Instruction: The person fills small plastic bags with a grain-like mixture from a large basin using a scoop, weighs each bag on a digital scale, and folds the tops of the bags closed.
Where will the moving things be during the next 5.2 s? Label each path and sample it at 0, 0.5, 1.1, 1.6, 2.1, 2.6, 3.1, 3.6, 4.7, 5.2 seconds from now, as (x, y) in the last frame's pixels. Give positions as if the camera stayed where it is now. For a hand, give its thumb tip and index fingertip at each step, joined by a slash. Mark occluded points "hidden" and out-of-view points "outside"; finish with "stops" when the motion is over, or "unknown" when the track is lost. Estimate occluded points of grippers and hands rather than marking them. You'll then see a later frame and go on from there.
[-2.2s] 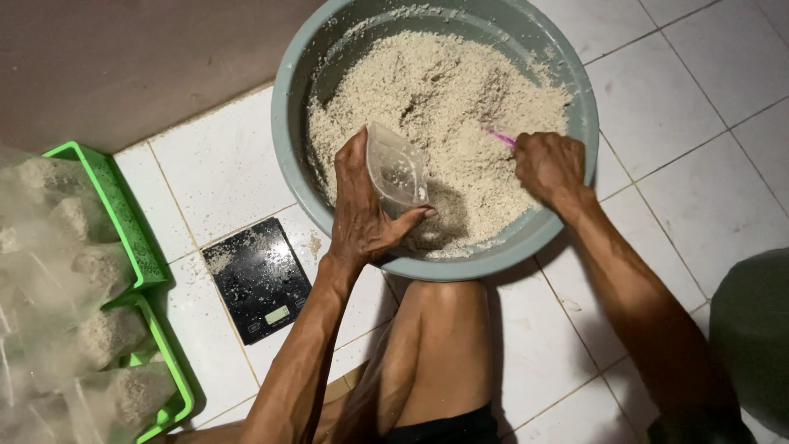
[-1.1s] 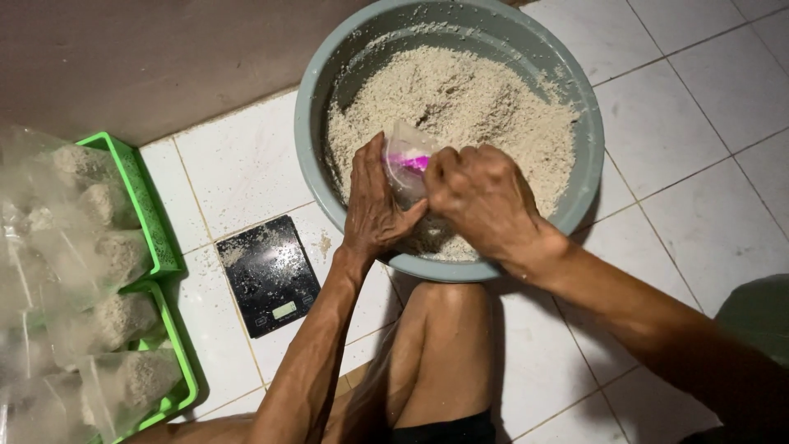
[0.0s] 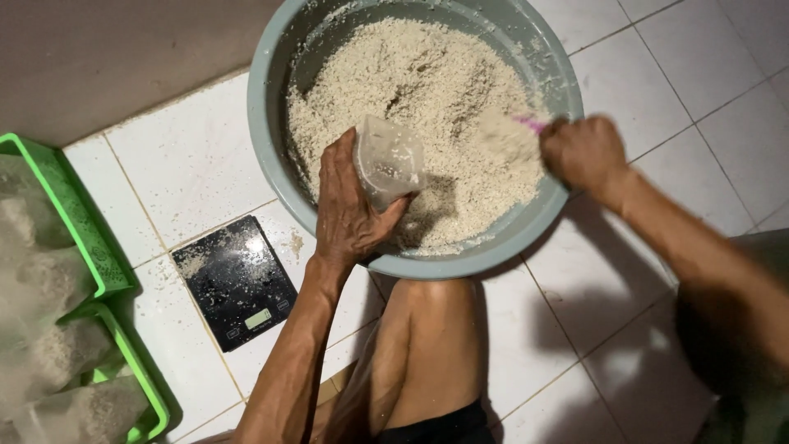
purple plastic scoop: (523, 127) (477, 165) (447, 189) (478, 156) (448, 121) (408, 147) (490, 134) (452, 160) (388, 152) (485, 148)
left hand: (416, 194)/(353, 133) (416, 192)/(351, 130) (419, 195)/(354, 128) (421, 197)/(357, 130) (418, 199)/(356, 133) (408, 191)/(345, 134) (406, 190)/(349, 134) (408, 189)/(350, 131) (403, 188)/(340, 134) (400, 186)/(343, 133)
right hand: (556, 151)/(561, 149) (501, 194)/(503, 190) (461, 198)/(464, 202) (511, 164)/(502, 164) (482, 125)/(476, 117) (451, 134)/(453, 127) (525, 135)/(526, 136) (468, 168)/(465, 172) (418, 143)/(444, 147) (520, 141)/(524, 149)

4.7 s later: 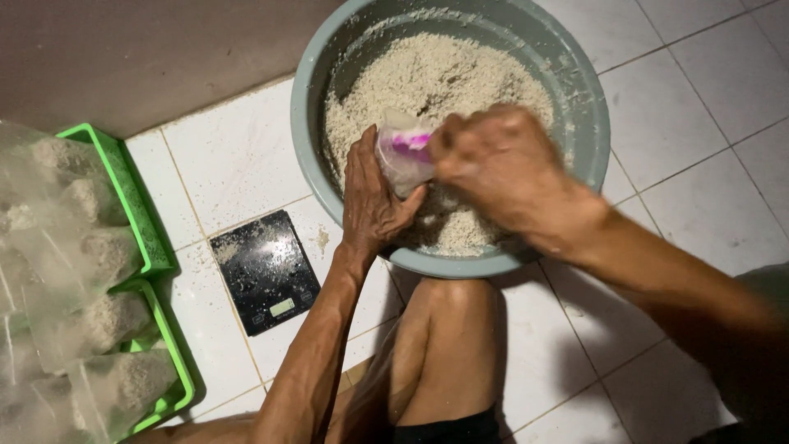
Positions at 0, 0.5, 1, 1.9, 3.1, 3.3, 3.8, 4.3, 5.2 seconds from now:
purple plastic scoop: (417, 146) (509, 152) (455, 204) (472, 100) (501, 188) (506, 180) (516, 178) stops
clear plastic bag of grain mixture: (404, 160) (410, 156) (413, 157) (411, 157) (365, 145) (353, 121) (385, 129) (443, 148) (450, 152)
left hand: (428, 185)/(373, 131) (425, 182)/(375, 129) (427, 182)/(378, 125) (427, 183)/(378, 130) (389, 146)/(346, 114) (379, 128)/(339, 95) (415, 145)/(371, 100) (467, 144)/(430, 104) (474, 158)/(442, 130)
right hand: (445, 138)/(469, 143) (542, 146)/(546, 155) (457, 217)/(457, 214) (504, 99)/(513, 90) (521, 187)/(532, 192) (515, 193)/(524, 193) (480, 161)/(475, 145) (486, 154)/(480, 119) (469, 143)/(472, 141)

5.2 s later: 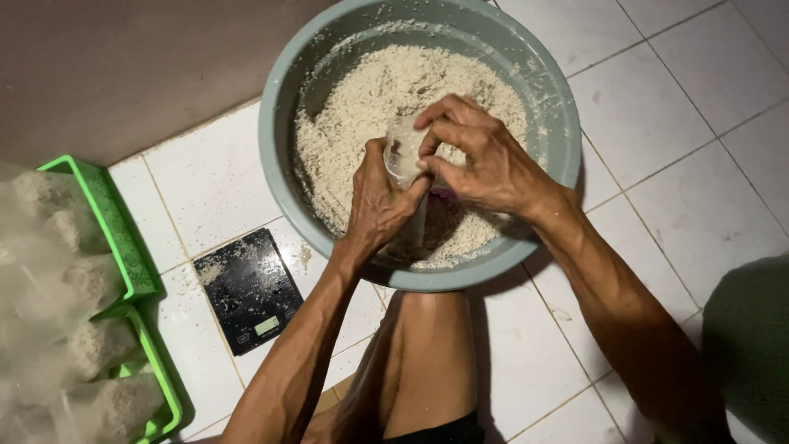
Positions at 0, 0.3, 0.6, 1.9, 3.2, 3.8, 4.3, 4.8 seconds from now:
clear plastic bag of grain mixture: (408, 170) (404, 172) (411, 177) (422, 165) (407, 143) (393, 158) (371, 188) (291, 245)
left hand: (433, 175)/(401, 148) (428, 196)/(368, 142) (376, 186)/(354, 156) (363, 177)/(359, 155) (441, 204)/(377, 155) (422, 204)/(369, 158) (320, 177)/(315, 136) (236, 246)/(237, 251)
right hand: (424, 162)/(426, 160) (420, 167)/(428, 175) (426, 162)/(435, 167) (475, 137)/(459, 140) (439, 130)/(445, 132) (419, 154)/(418, 155) (419, 166)/(409, 174) (352, 225)/(343, 219)

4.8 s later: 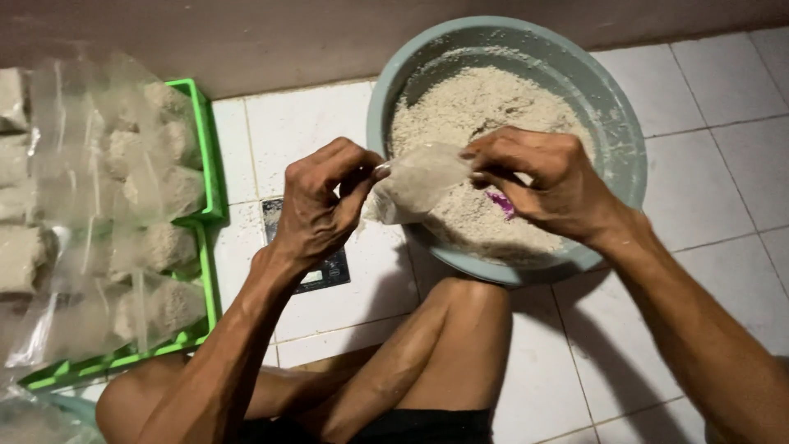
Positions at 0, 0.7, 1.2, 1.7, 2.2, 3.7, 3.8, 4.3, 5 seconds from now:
clear plastic bag of grain mixture: (417, 183) (279, 225) (280, 217) (281, 215) (292, 216) stops
left hand: (381, 168)/(380, 171) (241, 214)/(246, 223) (240, 210)/(246, 217) (250, 224)/(233, 205) (247, 284)/(239, 272) (243, 272)/(248, 270) (243, 274)/(248, 271) (246, 278)/(251, 278) (249, 219)/(250, 212)
right hand: (475, 179)/(473, 170) (313, 210)/(308, 213) (313, 209)/(310, 210) (314, 209)/(300, 192) (355, 183)/(353, 173) (363, 189)/(367, 192) (366, 189)/(369, 192) (364, 192)/(363, 190) (320, 214)/(315, 199)

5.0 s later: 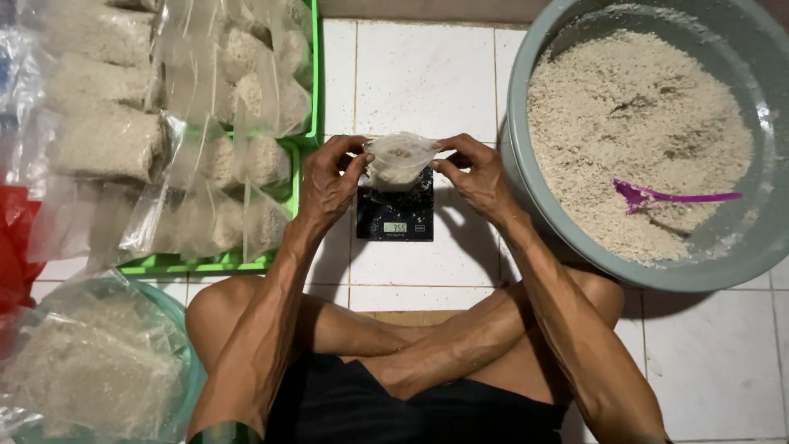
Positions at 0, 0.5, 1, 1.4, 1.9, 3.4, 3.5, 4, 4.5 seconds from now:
clear plastic bag of grain mixture: (399, 162) (401, 179) (436, 261) (456, 291) (448, 292) (430, 287) (431, 289) (429, 289) (430, 296)
left hand: (367, 153)/(367, 146) (351, 163)/(355, 159) (426, 242)/(422, 227) (444, 265)/(439, 267) (433, 260)/(433, 268) (410, 255)/(407, 259) (416, 259)/(412, 265) (400, 260)/(393, 270) (404, 260)/(401, 266)
right hand: (435, 164)/(434, 147) (442, 164)/(437, 157) (456, 234)/(455, 236) (466, 261)/(469, 262) (458, 270)/(460, 269) (433, 270)/(435, 270) (431, 269)/(434, 272) (445, 271)/(449, 273) (436, 279)/(440, 279)

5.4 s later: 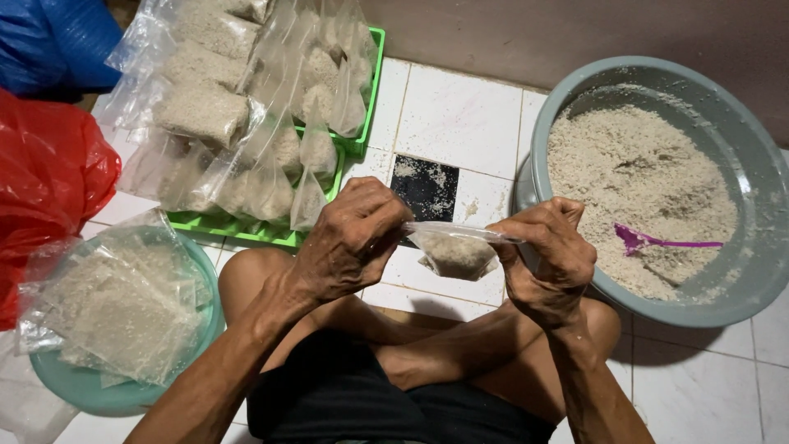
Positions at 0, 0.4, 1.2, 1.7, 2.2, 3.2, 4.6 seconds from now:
clear plastic bag of grain mixture: (456, 250) (440, 253) (351, 230) (127, 175) (147, 155) (149, 153) (144, 161)
left hand: (407, 224)/(404, 229) (398, 224)/(398, 229) (382, 267)/(358, 228) (173, 175)/(138, 191) (174, 154)/(161, 176) (172, 147)/(166, 171) (179, 318)/(173, 319)
right hand: (486, 231)/(489, 233) (484, 230)/(482, 235) (390, 192)/(392, 179) (248, 142)/(251, 123) (212, 140)/(199, 92) (160, 130)/(154, 100) (196, 156)/(165, 126)

